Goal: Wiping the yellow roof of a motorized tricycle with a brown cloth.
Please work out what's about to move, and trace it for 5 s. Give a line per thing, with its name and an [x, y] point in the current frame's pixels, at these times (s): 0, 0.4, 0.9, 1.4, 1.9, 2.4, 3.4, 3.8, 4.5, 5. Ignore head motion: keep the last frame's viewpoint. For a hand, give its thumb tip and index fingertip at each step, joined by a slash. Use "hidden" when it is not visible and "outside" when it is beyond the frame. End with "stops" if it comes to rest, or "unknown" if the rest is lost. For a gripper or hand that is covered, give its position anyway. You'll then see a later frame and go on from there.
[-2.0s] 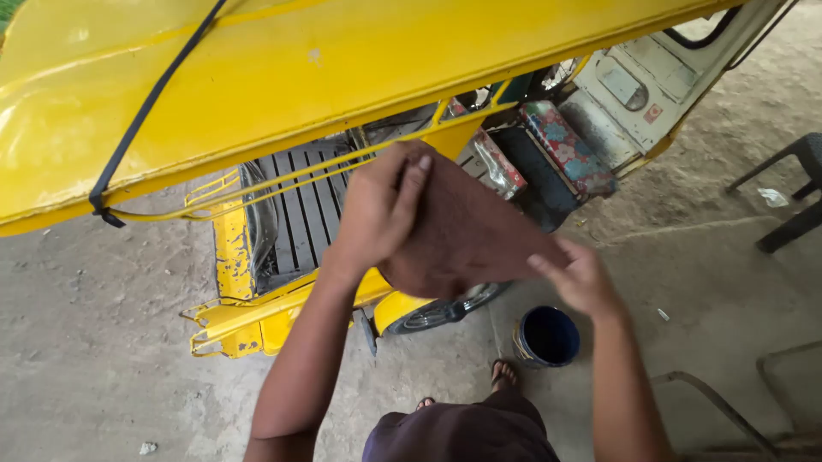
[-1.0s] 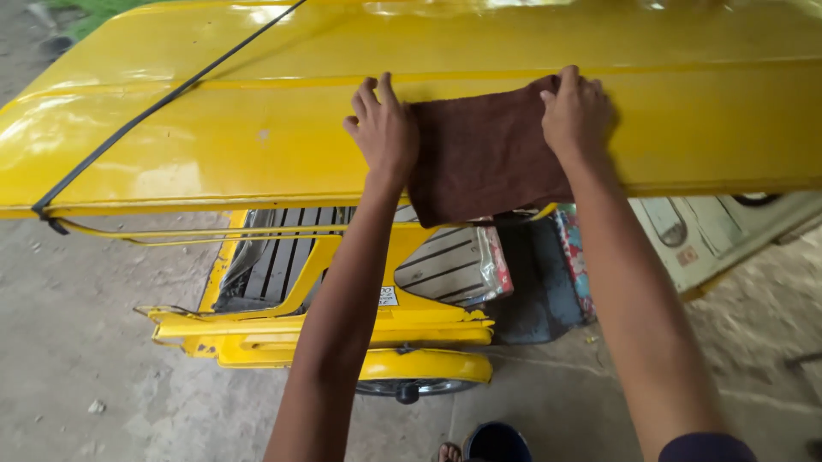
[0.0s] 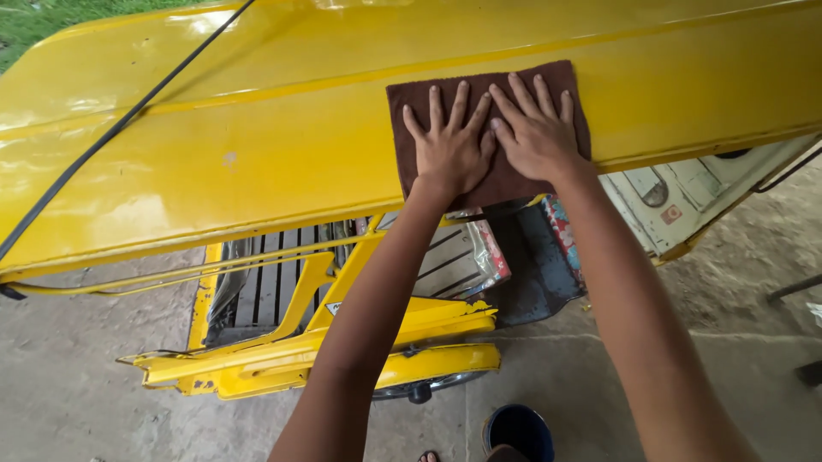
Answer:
brown cloth: [489, 136] [521, 85] [573, 42] [606, 60] [615, 56] [601, 50] [663, 70] [712, 23] [751, 4] [725, 54]
left hand: [492, 136]/[487, 93] [522, 78]/[513, 42] [579, 28]/outside [611, 56]/[596, 22] [617, 54]/[604, 17] [607, 36]/[586, 12] [670, 67]/[654, 32] [724, 13]/outside outside [731, 53]/[728, 19]
right hand: [496, 124]/[495, 87] [526, 66]/[524, 39] [577, 26]/[571, 3] [610, 49]/[604, 22] [623, 43]/[622, 13] [606, 27]/[603, 7] [675, 58]/[679, 24] [725, 6]/outside outside [737, 42]/[750, 11]

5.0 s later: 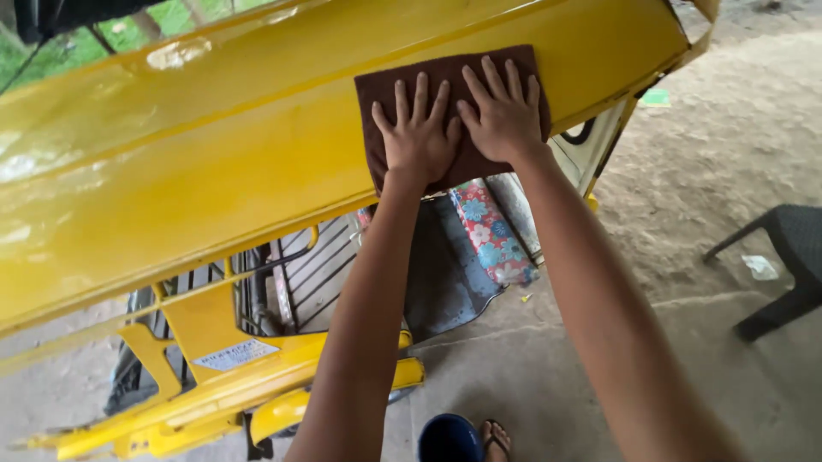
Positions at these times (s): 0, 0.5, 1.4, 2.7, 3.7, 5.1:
brown cloth: [453, 122] [492, 100] [532, 47] [548, 27] [519, 102] [548, 30]
left hand: [455, 122]/[443, 82] [495, 94]/[485, 56] [539, 38]/[522, 7] [557, 16]/outside [527, 100]/[517, 60] [553, 17]/outside
right hand: [461, 107]/[468, 68] [501, 77]/[509, 43] [542, 24]/outside outside [536, 81]/[559, 44] [558, 2]/outside

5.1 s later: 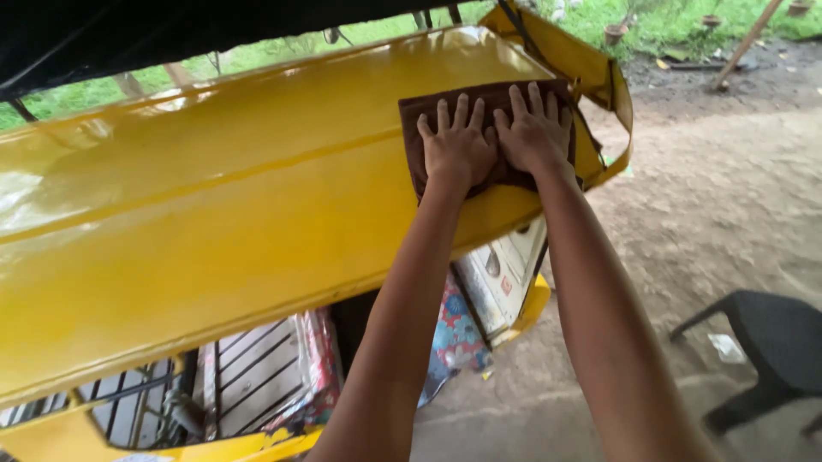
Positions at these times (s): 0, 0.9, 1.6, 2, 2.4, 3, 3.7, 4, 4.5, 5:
brown cloth: [488, 139] [484, 153] [491, 119] [468, 179] [456, 202] [500, 130] [477, 166] [463, 189] [490, 151] [499, 130]
left hand: [490, 130]/[477, 98] [489, 146]/[481, 112] [495, 109]/[482, 81] [472, 171]/[465, 136] [464, 198]/[457, 159] [503, 115]/[489, 86] [480, 164]/[465, 127] [470, 195]/[456, 154] [492, 145]/[479, 109] [496, 114]/[479, 88]
right hand: [496, 114]/[517, 85] [496, 128]/[516, 94] [502, 94]/[519, 68] [481, 151]/[504, 119] [470, 174]/[495, 138] [509, 102]/[527, 73] [487, 145]/[507, 108] [476, 173]/[501, 133] [492, 125]/[519, 88] [498, 98]/[519, 75]

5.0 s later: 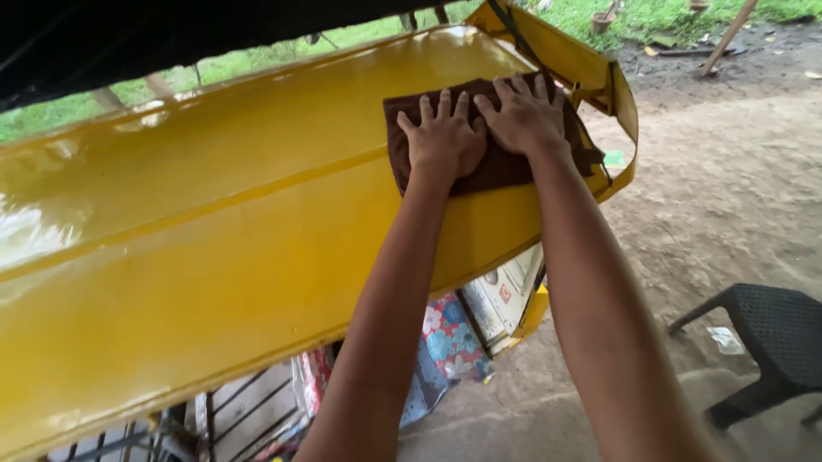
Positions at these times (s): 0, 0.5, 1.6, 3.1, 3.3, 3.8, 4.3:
brown cloth: [484, 133] [470, 184] [487, 144] [488, 153] [491, 144] [480, 157] [465, 220]
left hand: [479, 118]/[460, 91] [469, 184]/[453, 141] [490, 134]/[473, 99] [490, 142]/[476, 106] [495, 131]/[476, 94] [482, 147]/[459, 108] [470, 221]/[453, 175]
right hand: [481, 100]/[502, 74] [469, 156]/[497, 118] [487, 116]/[509, 82] [489, 125]/[512, 85] [491, 109]/[510, 78] [486, 120]/[522, 78] [473, 191]/[512, 148]

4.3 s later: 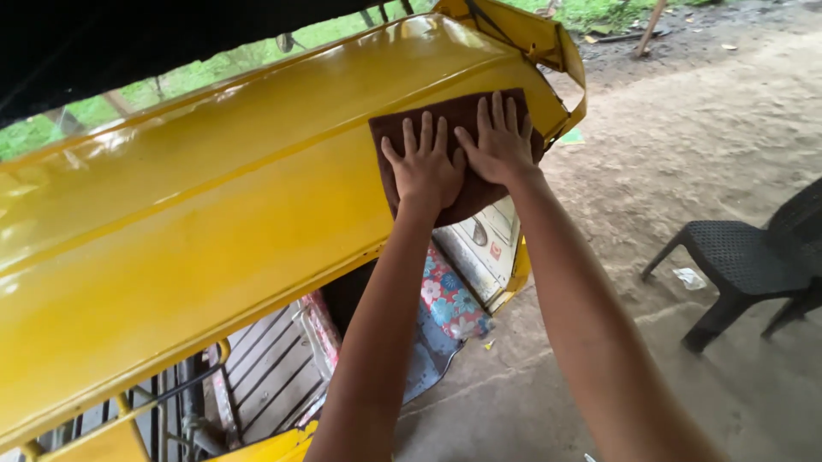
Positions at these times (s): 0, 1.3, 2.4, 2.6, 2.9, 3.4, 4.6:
brown cloth: [453, 157] [463, 119] [473, 110] [475, 109] [473, 110] [457, 155] [487, 96]
left hand: [459, 152]/[440, 117] [464, 109]/[444, 81] [469, 95]/[456, 69] [471, 94]/[455, 66] [467, 92]/[448, 70] [462, 148]/[441, 114] [486, 79]/[461, 58]
right hand: [457, 131]/[484, 95] [461, 96]/[483, 63] [470, 83]/[486, 53] [472, 78]/[485, 55] [468, 84]/[486, 56] [462, 134]/[485, 97] [482, 70]/[501, 42]

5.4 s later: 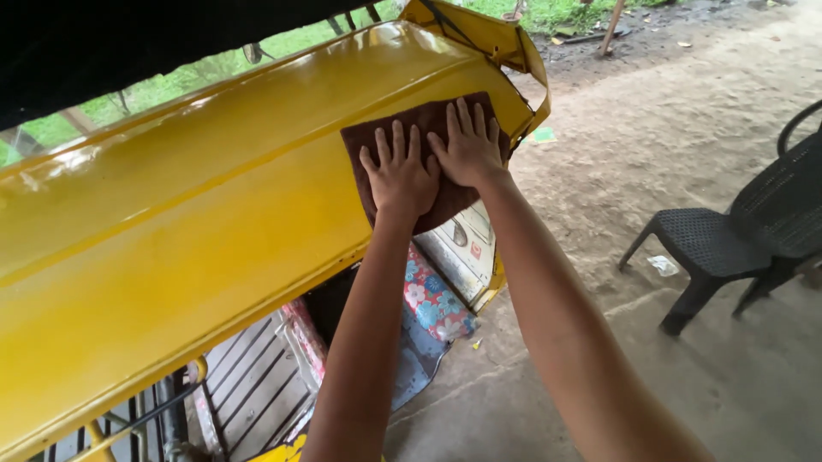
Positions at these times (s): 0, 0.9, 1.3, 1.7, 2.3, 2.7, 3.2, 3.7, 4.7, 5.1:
brown cloth: [424, 160] [452, 104] [450, 106] [434, 159] [444, 142] [454, 116] [436, 142] [417, 179] [450, 116] [438, 159]
left hand: [432, 159]/[411, 125] [455, 86]/[427, 65] [450, 96]/[423, 70] [440, 153]/[421, 121] [450, 134]/[428, 101] [452, 105]/[430, 78] [440, 135]/[416, 105] [425, 174]/[406, 138] [451, 104]/[421, 79] [446, 154]/[419, 121]
right hand: [431, 138]/[454, 103] [446, 78]/[462, 51] [447, 83]/[464, 53] [440, 136]/[461, 101] [444, 117]/[466, 83] [448, 91]/[464, 63] [438, 118]/[456, 86] [423, 153]/[445, 116] [447, 92]/[461, 61] [444, 135]/[464, 98]

